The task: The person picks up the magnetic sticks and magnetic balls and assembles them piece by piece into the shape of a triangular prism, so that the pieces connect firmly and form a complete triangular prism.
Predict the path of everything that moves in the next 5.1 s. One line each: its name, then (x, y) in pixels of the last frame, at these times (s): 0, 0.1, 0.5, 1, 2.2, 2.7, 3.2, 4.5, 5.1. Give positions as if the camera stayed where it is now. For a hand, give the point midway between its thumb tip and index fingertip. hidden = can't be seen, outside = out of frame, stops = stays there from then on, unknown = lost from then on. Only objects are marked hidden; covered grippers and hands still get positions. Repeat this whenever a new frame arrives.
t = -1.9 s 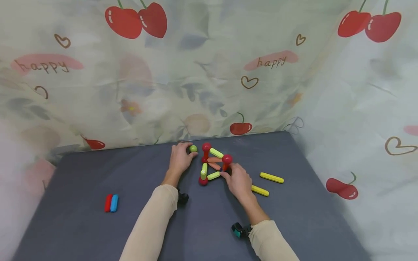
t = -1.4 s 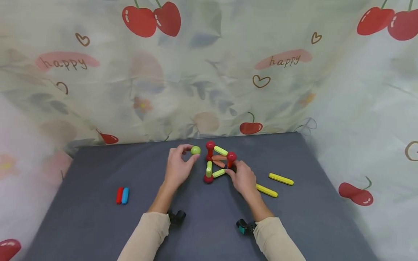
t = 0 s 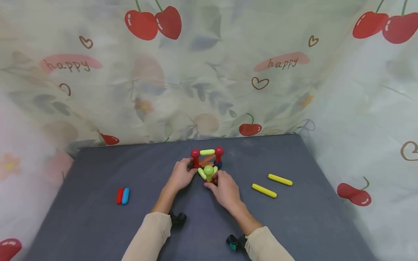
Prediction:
green magnetic ball: (209, 170) (213, 168) (219, 163) stops
long yellow magnetic stick: (264, 191) (264, 191) (264, 191) (259, 189) (206, 156) (205, 169) (209, 170) stops
short red magnetic stick: (120, 196) (120, 196) (120, 196) (120, 196) (120, 196) (120, 196) (120, 196) (124, 190) (187, 151)
left hand: (196, 163) (195, 167) (197, 174) (199, 174) (198, 174) (198, 174) (198, 174) (126, 185) (189, 151)
right hand: (209, 180) (213, 177) (223, 171) (252, 180) (205, 158) (203, 167) (212, 169) stops

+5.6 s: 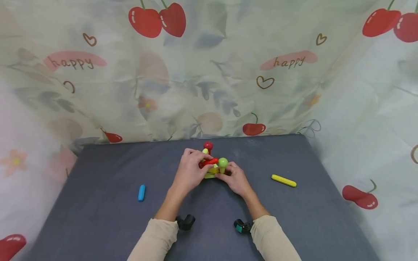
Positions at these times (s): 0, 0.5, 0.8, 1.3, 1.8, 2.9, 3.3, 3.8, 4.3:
green magnetic ball: (223, 162) (223, 162) (223, 162) (207, 173) (202, 169) (195, 165) stops
long yellow magnetic stick: (213, 170) (213, 170) (213, 170) (198, 171) hidden (200, 160) stops
long yellow magnetic stick: (284, 181) (284, 181) (284, 181) (284, 181) (284, 181) (229, 142) (205, 153) (203, 167) (207, 168)
short red magnetic stick: (211, 162) (211, 164) (211, 164) (199, 164) (201, 157) (199, 154) stops
left hand: (213, 161) (213, 162) (199, 175) (198, 175) (204, 170) (200, 174) stops
right hand: (216, 172) (216, 171) (216, 172) (212, 185) (246, 178) (229, 145) (205, 155) (204, 167) (216, 164)

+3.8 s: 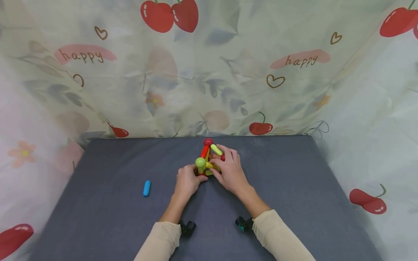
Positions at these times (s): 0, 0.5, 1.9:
short blue magnetic stick: (146, 188) (146, 188) (194, 149)
left hand: (205, 172) (206, 172) (196, 151)
right hand: (210, 165) (222, 162) (221, 167)

